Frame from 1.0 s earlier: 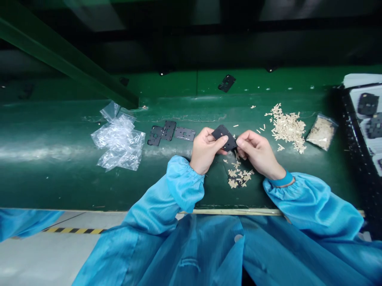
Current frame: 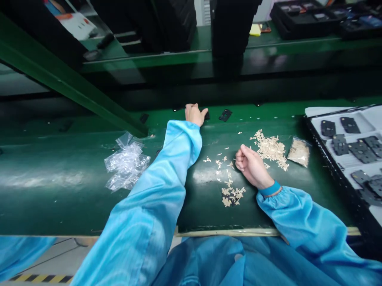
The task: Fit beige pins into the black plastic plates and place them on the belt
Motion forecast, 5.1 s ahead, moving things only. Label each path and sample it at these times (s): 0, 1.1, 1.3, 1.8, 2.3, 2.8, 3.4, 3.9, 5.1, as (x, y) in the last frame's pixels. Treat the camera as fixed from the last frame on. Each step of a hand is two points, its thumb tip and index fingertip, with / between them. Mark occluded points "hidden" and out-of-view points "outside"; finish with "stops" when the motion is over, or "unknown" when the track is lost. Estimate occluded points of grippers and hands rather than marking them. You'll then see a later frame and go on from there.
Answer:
black plastic plate: (225, 115) (211, 155) (212, 155) (212, 158) (215, 161) (217, 169) (215, 162) (214, 162) (210, 158)
small beige pin: hidden hidden hidden (228, 173) (226, 167) (229, 163) (225, 162) (224, 162) (229, 161)
left hand: (208, 107)/(203, 106) (217, 152)/(216, 152) (221, 158)/(220, 150) (222, 163)/(221, 154) (229, 172)/(221, 162) (225, 180)/(224, 174) (223, 166)/(219, 161) (222, 164)/(217, 161) (219, 163)/(216, 159)
right hand: (242, 144)/(240, 156) (231, 182)/(233, 185) (231, 179)/(233, 181) (228, 181)/(234, 180) (225, 168)/(228, 170) (231, 163)/(233, 165) (225, 161)/(228, 165) (223, 162)/(227, 167) (232, 161)/(232, 162)

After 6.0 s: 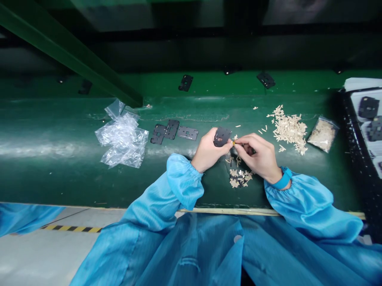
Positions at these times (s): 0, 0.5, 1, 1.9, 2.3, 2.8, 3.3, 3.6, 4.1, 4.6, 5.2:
black plastic plate: (222, 137) (223, 137) (224, 142) (227, 136) (228, 137) (228, 138) (227, 137) (228, 135) (230, 135) (229, 138) (227, 128)
small beige pin: (233, 143) (243, 144) (236, 153) (236, 151) (235, 150) (236, 148) (236, 147) (237, 144) hidden hidden hidden
left hand: (233, 144)/(227, 138) (233, 145)/(225, 132) (237, 156)/(229, 137) (228, 139)/(228, 138) (228, 139)/(228, 138) (229, 139)/(229, 139) (230, 137)/(228, 138) (229, 136)/(228, 135) (231, 137)/(230, 137) (232, 137)/(231, 138) (227, 126)/(225, 127)
right hand: (237, 147)/(234, 145) (247, 135)/(249, 141) (238, 154)/(240, 157) (236, 149)/(239, 149) (235, 149)/(239, 149) (234, 148)/(239, 149) (235, 145)/(240, 149) (240, 141)/(240, 148) (238, 149)/(239, 148) (242, 144)/(241, 149) (231, 147)/(236, 140)

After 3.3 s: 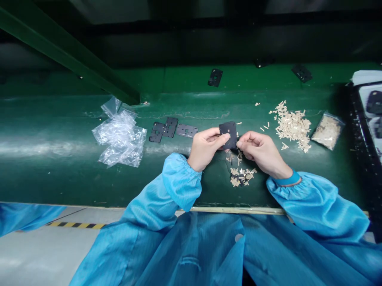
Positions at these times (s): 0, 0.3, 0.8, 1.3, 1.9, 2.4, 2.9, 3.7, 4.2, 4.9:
black plastic plate: (228, 135) (230, 132) (235, 132) (230, 137) (232, 124) (244, 68) hidden hidden (238, 70) (248, 67)
black plastic plate: (215, 77) (215, 77) (215, 77) (215, 77) (215, 77) (215, 77) (215, 77) (215, 77) (215, 77) (258, 87)
left hand: (231, 135)/(229, 135) (230, 134)/(228, 133) (231, 135)/(230, 134) (233, 135)/(232, 136) (228, 123)/(225, 125) (231, 78)/(228, 73) (265, 112)/(243, 117) (264, 113)/(241, 120) (229, 73)/(224, 65) (248, 92)/(248, 91)
right hand: (236, 143)/(241, 147) (241, 139)/(241, 146) (239, 148)/(240, 146) (243, 142)/(242, 147) (232, 145)/(237, 138) (257, 124)/(254, 125) (278, 121)/(274, 124) (274, 125)/(272, 124) (265, 120)/(263, 119) (248, 137)/(248, 138)

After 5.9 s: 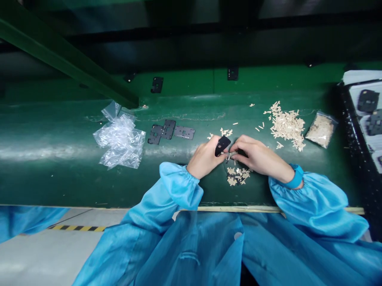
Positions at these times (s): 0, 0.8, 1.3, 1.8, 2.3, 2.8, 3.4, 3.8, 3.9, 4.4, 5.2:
black plastic plate: (222, 145) (218, 136) (213, 130) (212, 131) (214, 134) (215, 136) (203, 127) (215, 134) (216, 135) (214, 134) (212, 139)
small beige pin: hidden hidden (238, 148) (224, 141) (226, 141) (226, 141) (229, 139) (229, 142) (228, 143) (226, 142) (235, 141)
left hand: (225, 153)/(223, 145) (224, 141)/(220, 137) (221, 136)/(217, 131) (219, 137)/(215, 132) (223, 138)/(217, 136) (224, 139)/(217, 136) (213, 131)/(207, 132) (227, 142)/(221, 136) (227, 142)/(220, 137) (226, 142)/(219, 137) (226, 152)/(218, 134)
right hand: (233, 155)/(231, 154) (236, 153)/(235, 157) (236, 145)/(236, 146) (228, 144)/(227, 149) (227, 142)/(228, 139) (226, 140)/(229, 144) (230, 141)/(232, 141) (229, 144)/(231, 145) (229, 144)/(231, 145) (229, 144)/(226, 143) (235, 137)/(236, 140)

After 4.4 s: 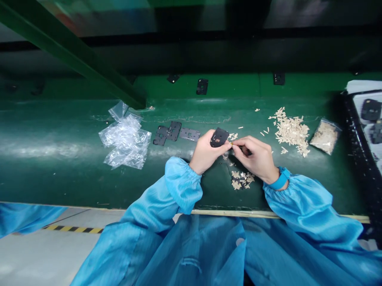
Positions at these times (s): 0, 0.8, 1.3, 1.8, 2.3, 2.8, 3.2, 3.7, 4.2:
small beige pin: (232, 145) (241, 145) (233, 156) (236, 153) stops
left hand: (232, 145)/(225, 140) (232, 156)/(224, 137) (233, 162)/(225, 137) (226, 141)/(222, 131) (227, 141)/(223, 142) stops
right hand: (235, 148)/(232, 147) (241, 141)/(242, 144) (234, 159)/(236, 163) (236, 153)/(241, 155) (236, 151)/(241, 154) (235, 150)/(241, 154) (235, 151)/(240, 154) (233, 150)/(239, 153) (233, 148)/(239, 152)

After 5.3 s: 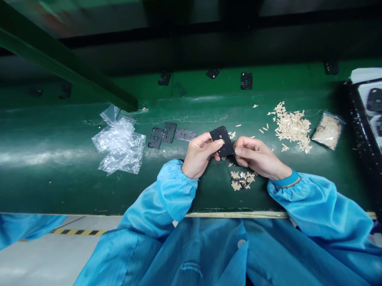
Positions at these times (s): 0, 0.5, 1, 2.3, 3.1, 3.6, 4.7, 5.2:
black plastic plate: (222, 141) (225, 143) (224, 141) (222, 141) (219, 141) (230, 85) (245, 81) (245, 81)
black plastic plate: (165, 78) (165, 78) (165, 78) (165, 78) (165, 78) (165, 78) (216, 130) (186, 118)
black plastic plate: (213, 73) (213, 73) (213, 73) (213, 73) (213, 73) (213, 73) (258, 66) (212, 113)
left hand: (224, 141)/(223, 139) (228, 144)/(226, 141) (226, 141)/(224, 139) (226, 141)/(224, 140) (224, 139)/(222, 137) (232, 87)/(227, 80) (214, 130)/(215, 125) (188, 118)/(186, 116)
right hand: (235, 148)/(241, 154) (237, 148)/(242, 154) (238, 145)/(239, 152) (237, 149)/(239, 151) (231, 151)/(235, 148) (240, 137)/(241, 134) (253, 72)/(258, 65) (224, 97)/(222, 102)

